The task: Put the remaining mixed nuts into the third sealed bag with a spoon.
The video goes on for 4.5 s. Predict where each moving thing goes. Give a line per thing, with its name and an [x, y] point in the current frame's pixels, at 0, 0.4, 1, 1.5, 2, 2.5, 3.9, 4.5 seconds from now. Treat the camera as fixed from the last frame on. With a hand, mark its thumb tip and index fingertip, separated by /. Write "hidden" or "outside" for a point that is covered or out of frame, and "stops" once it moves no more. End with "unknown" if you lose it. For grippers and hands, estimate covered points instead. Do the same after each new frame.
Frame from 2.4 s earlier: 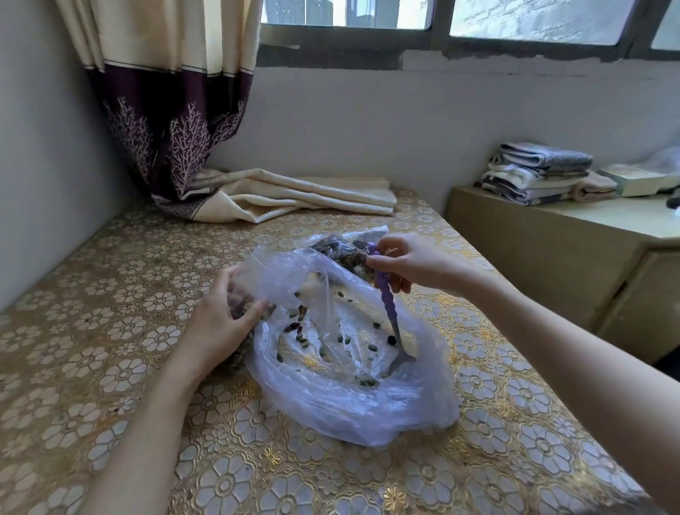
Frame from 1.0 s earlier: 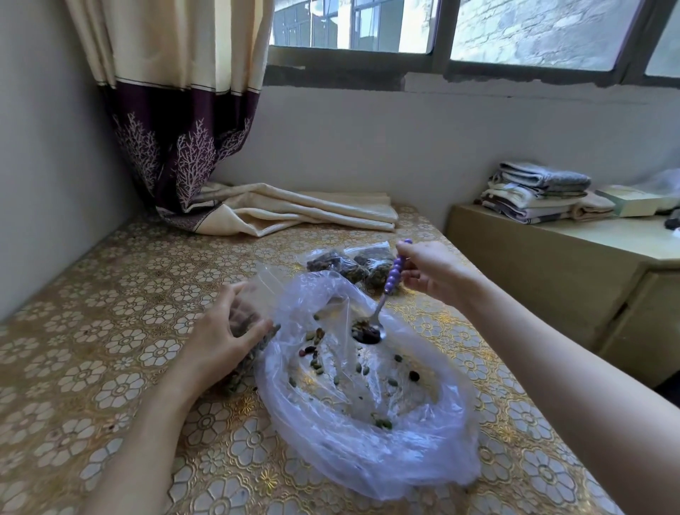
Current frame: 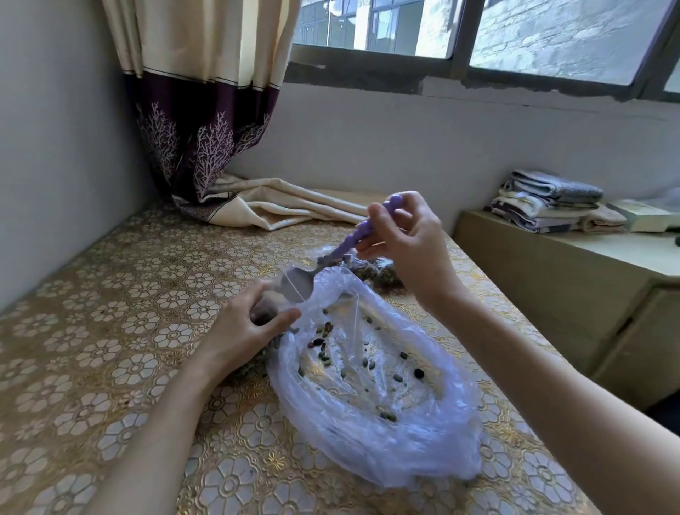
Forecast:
spoon with purple beaded handle: [340, 252] [405, 325] [376, 357] [397, 375] [389, 348] [400, 282] [423, 306] [433, 335]
left hand: [302, 313]/[289, 286] [305, 317]/[295, 293] [305, 317]/[296, 299] [311, 317]/[295, 299] [307, 316]/[295, 299] [309, 318]/[296, 301] [309, 324]/[293, 296] [315, 321]/[297, 297]
right hand: [374, 207]/[380, 214] [427, 268]/[430, 279] [398, 306]/[393, 312] [387, 319]/[393, 336] [404, 297]/[407, 315] [439, 243]/[430, 259] [450, 254]/[446, 266] [466, 282]/[464, 301]

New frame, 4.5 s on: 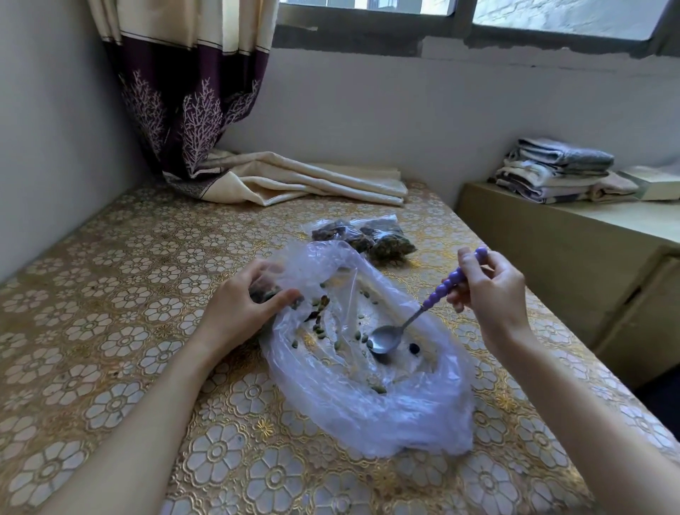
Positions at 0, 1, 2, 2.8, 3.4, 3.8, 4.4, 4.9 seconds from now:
spoon with purple beaded handle: [428, 303] [384, 321] [378, 289] [383, 268] [347, 291] [384, 292] [342, 236] [334, 227]
left hand: [304, 291]/[287, 268] [297, 289]/[286, 270] [297, 289]/[284, 271] [298, 290]/[286, 269] [298, 289]/[286, 269] [298, 291]/[285, 269] [297, 290]/[284, 264] [285, 276]/[271, 262]
right hand: [463, 247]/[460, 267] [417, 271]/[417, 286] [415, 260]/[409, 275] [417, 234]/[412, 248] [386, 260]/[380, 273] [425, 268]/[420, 277] [385, 193]/[378, 209] [387, 199]/[372, 203]

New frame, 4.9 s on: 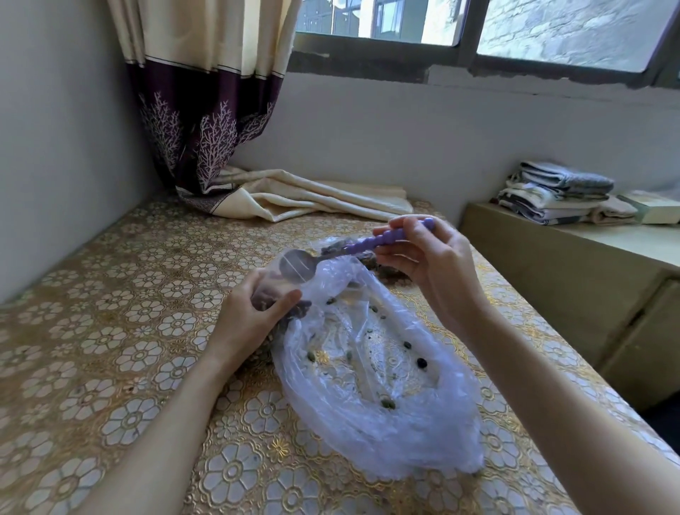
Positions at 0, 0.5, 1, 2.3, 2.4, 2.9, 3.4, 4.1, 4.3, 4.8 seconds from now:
spoon with purple beaded handle: [351, 248] [430, 286] [431, 289] [395, 238] [379, 232] [348, 232] [436, 301] [433, 360] [428, 371] [422, 396]
large translucent plastic bag: [376, 370] [376, 370] [376, 370] [402, 379] [405, 381] [405, 381] [405, 381] [413, 410] [417, 422] [429, 448]
small clear zip bag of mixed nuts: [271, 299] [276, 300] [281, 301] [288, 303] [287, 303] [288, 304] [290, 306] stops
left hand: [301, 294]/[286, 280] [304, 296]/[291, 276] [305, 298]/[293, 278] [311, 304]/[300, 278] [311, 303]/[298, 277] [313, 301]/[296, 276] [314, 303]/[302, 279] stops
right hand: [403, 222]/[389, 226] [463, 246]/[449, 255] [441, 232]/[426, 241] [436, 193]/[428, 208] [421, 184]/[411, 202] [377, 180]/[373, 201] [468, 238]/[459, 258] [438, 284]/[437, 308] [433, 292]/[427, 314] [413, 319]/[414, 341]

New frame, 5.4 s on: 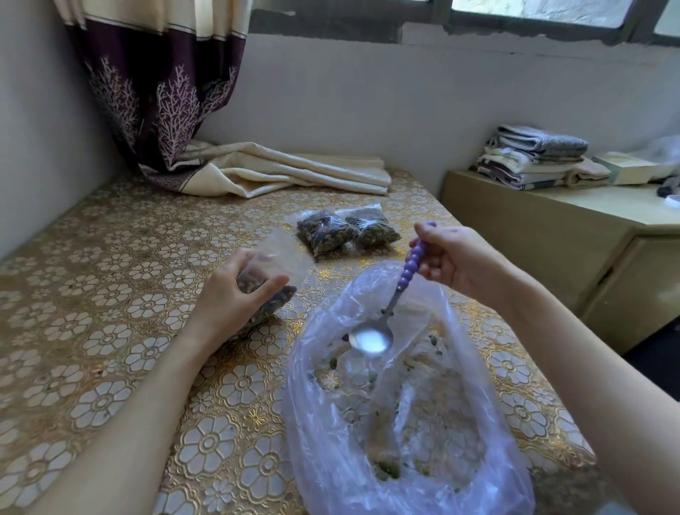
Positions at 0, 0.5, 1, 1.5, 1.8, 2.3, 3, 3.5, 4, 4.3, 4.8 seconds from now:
spoon with purple beaded handle: [401, 289] [335, 218] [398, 296] [370, 265] [386, 294] [356, 301] [373, 302] [375, 230] [379, 235] [402, 301] [394, 320]
large translucent plastic bag: [402, 404] [402, 404] [402, 404] [372, 366] [371, 372] [366, 370] stops
right hand: [410, 225]/[409, 245] [379, 175]/[368, 189] [416, 225]/[420, 253] [405, 223]/[404, 242] [420, 235]/[416, 262] [387, 258]/[383, 278] [405, 274]/[399, 289] [422, 196]/[412, 214] [429, 207]/[418, 216] [437, 247]/[430, 268] [426, 270]/[418, 296]

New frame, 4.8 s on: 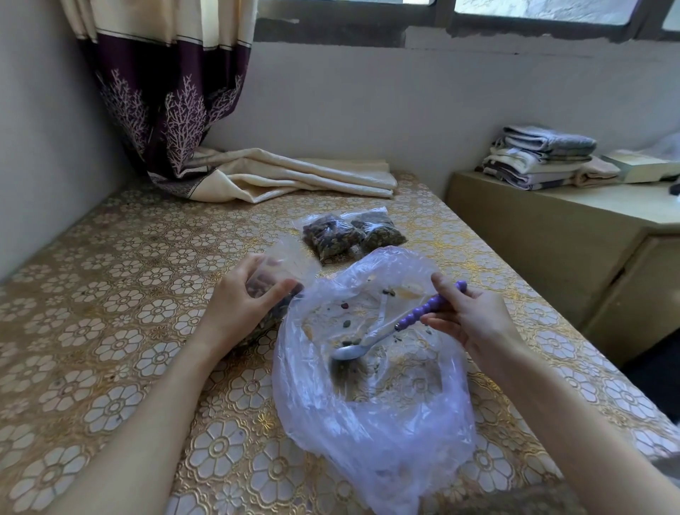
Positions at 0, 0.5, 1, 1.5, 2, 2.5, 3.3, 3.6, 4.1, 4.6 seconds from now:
spoon with purple beaded handle: [402, 324] [409, 314] [400, 301] [407, 298] [421, 281] [355, 223] [457, 279] [449, 273] [443, 288] [395, 225]
right hand: [433, 273]/[426, 300] [440, 269]/[434, 294] [432, 258]/[425, 284] [443, 260]/[436, 281] [461, 237]/[454, 259] [393, 178]/[390, 198] [488, 229]/[491, 254] [483, 227]/[484, 252] [485, 256]/[476, 273] [440, 184]/[433, 209]

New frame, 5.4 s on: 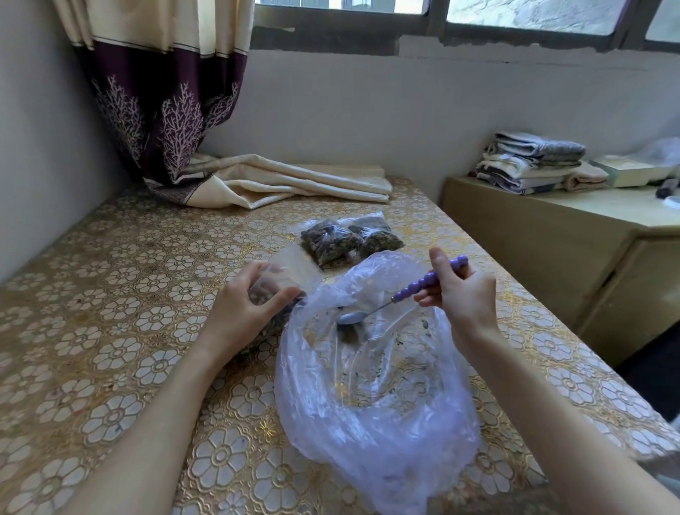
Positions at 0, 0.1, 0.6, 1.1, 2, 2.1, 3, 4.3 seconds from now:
spoon with purple beaded handle: [403, 294] [399, 291] [395, 288] [413, 299] [405, 236] [426, 247] [441, 264] [348, 214]
right hand: [433, 248]/[428, 274] [429, 246]/[424, 272] [428, 256]/[421, 274] [447, 257]/[442, 277] [449, 202]/[440, 211] [469, 204]/[457, 216] [447, 207]/[444, 223] [377, 165]/[376, 184]

